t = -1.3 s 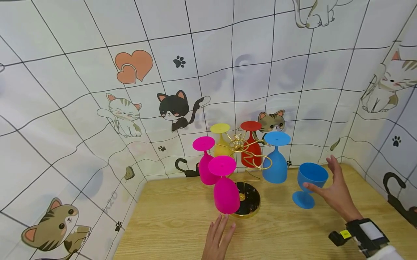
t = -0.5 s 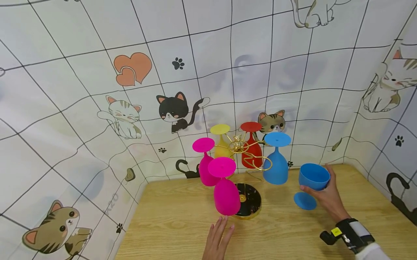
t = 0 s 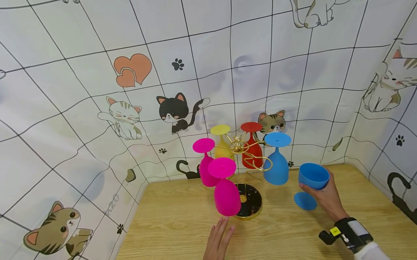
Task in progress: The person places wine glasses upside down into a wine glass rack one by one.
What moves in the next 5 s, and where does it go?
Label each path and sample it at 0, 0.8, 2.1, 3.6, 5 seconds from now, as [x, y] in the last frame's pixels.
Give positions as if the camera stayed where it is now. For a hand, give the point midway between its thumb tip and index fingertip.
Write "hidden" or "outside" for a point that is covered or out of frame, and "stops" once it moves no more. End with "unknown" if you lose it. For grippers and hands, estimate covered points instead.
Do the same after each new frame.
blue plastic wine glass: [311, 184] [305, 188] [273, 218] [251, 236] [239, 232]
left hand: [239, 244] [246, 240] [254, 227] [252, 233] [250, 232]
right hand: [316, 175] [309, 179] [274, 206] [251, 232] [257, 227]

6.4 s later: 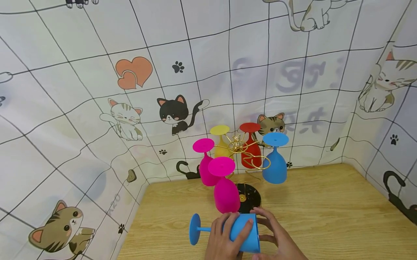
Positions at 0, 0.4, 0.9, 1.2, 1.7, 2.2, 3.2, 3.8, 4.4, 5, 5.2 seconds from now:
blue plastic wine glass: [236, 232] [237, 233] [237, 233] [237, 233] [237, 224] [239, 223] [238, 227] [238, 228] [240, 228] stops
left hand: [255, 238] [257, 236] [257, 235] [256, 237] [239, 254] [239, 238] [233, 218] [234, 219] [236, 221] [240, 221] [242, 221]

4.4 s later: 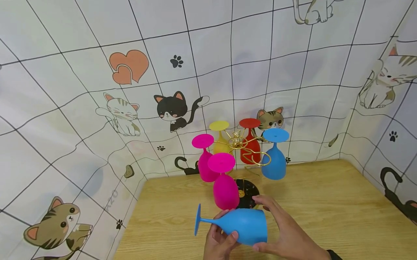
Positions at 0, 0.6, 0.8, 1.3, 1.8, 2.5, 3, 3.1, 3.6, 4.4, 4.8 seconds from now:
blue plastic wine glass: [238, 225] [240, 225] [241, 226] [242, 224] [244, 226] [244, 224] [242, 223] [242, 222] [243, 223] [248, 225] [251, 225]
left hand: [234, 218] [239, 218] [241, 218] [244, 218] [247, 220] [242, 216] [242, 219] [242, 219] [244, 220] [253, 221] [256, 222]
right hand: [255, 220] [252, 224] [252, 225] [251, 226] [250, 229] [249, 228] [248, 227] [248, 227] [248, 225] [251, 225] [253, 226]

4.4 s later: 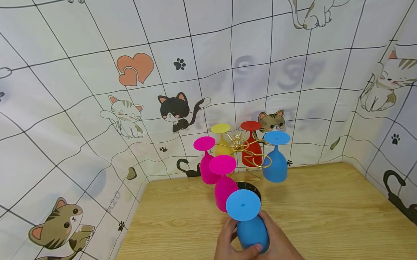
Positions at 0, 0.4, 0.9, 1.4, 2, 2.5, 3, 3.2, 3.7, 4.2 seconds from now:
blue plastic wine glass: [250, 227] [253, 227] [255, 224] [259, 208] [255, 189] [253, 181] [254, 179] [255, 179] [262, 180] hidden
left hand: [255, 222] [258, 223] [256, 221] [250, 223] [250, 236] stops
right hand: [253, 227] [255, 228] [254, 224] [259, 208] [255, 193] [254, 185] [255, 182] [256, 181] [263, 181] unknown

